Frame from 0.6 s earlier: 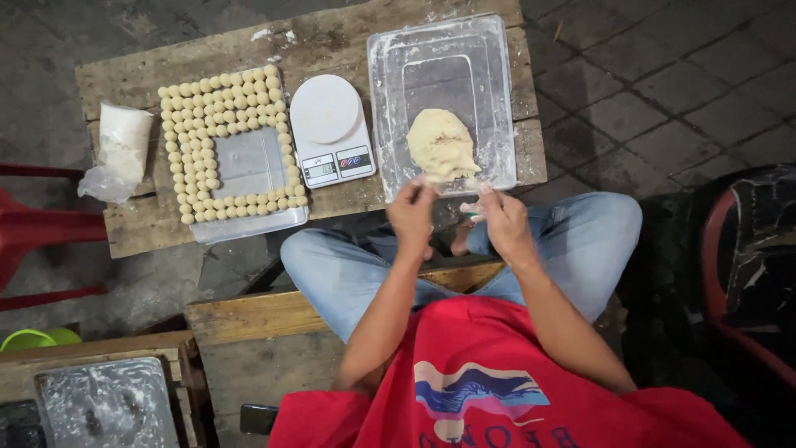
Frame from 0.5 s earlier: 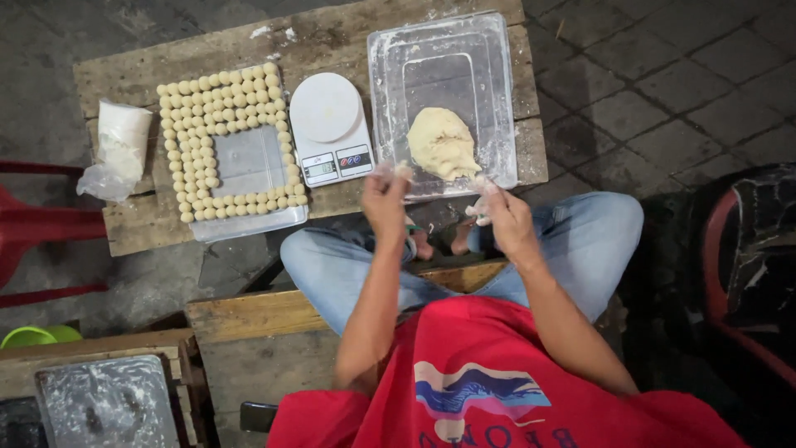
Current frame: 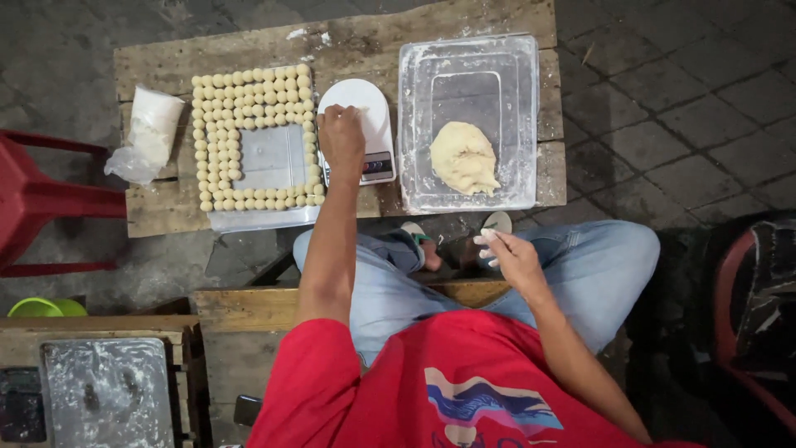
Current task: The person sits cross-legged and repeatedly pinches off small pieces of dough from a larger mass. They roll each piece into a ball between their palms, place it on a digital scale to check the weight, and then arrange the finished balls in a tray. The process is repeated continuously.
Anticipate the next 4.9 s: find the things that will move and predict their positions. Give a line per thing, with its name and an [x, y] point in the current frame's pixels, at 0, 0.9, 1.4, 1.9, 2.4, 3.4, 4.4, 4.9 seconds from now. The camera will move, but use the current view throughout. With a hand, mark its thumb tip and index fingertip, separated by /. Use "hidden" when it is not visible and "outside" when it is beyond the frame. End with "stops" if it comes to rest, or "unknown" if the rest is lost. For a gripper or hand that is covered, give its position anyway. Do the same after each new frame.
left hand: [357, 121]/[352, 116] [360, 128]/[357, 114] [421, 191]/[423, 181] [464, 214]/[473, 208] [473, 218]/[465, 197] [356, 118]/[353, 115] [444, 243]/[443, 242] [436, 241]/[437, 239]
right hand: [481, 235]/[482, 232] [506, 200]/[510, 193] [499, 194]/[512, 180] [491, 192]/[499, 186] [502, 202]/[495, 209] [500, 224]/[476, 238] [475, 248]/[483, 243] [481, 238]/[485, 241]

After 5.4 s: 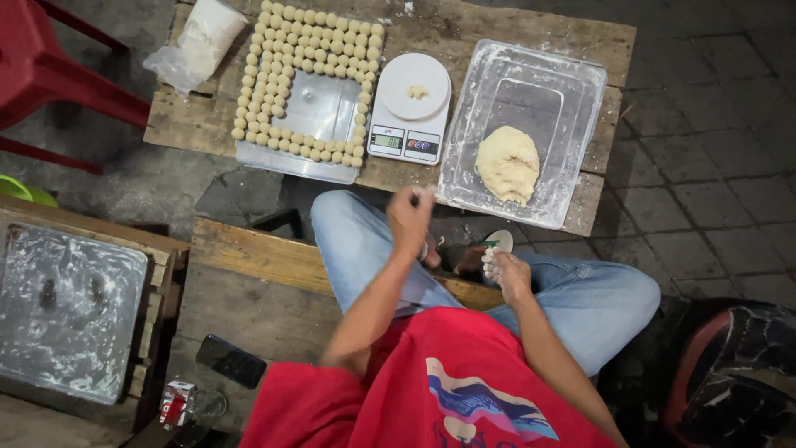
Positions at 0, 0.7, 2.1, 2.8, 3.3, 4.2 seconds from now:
small piece of dough: [417, 92] [415, 91] [488, 233] hidden hidden hidden
left hand: [433, 192]/[427, 197] [412, 91]/[407, 88] [476, 218]/[486, 218] [486, 236]/[516, 231] [464, 215]/[499, 206] [485, 218]/[492, 215]
right hand: [494, 250]/[494, 253] [499, 254]/[497, 251] [495, 264]/[500, 239] [460, 277]/[457, 221] [469, 292]/[488, 210] [468, 223]/[478, 170]

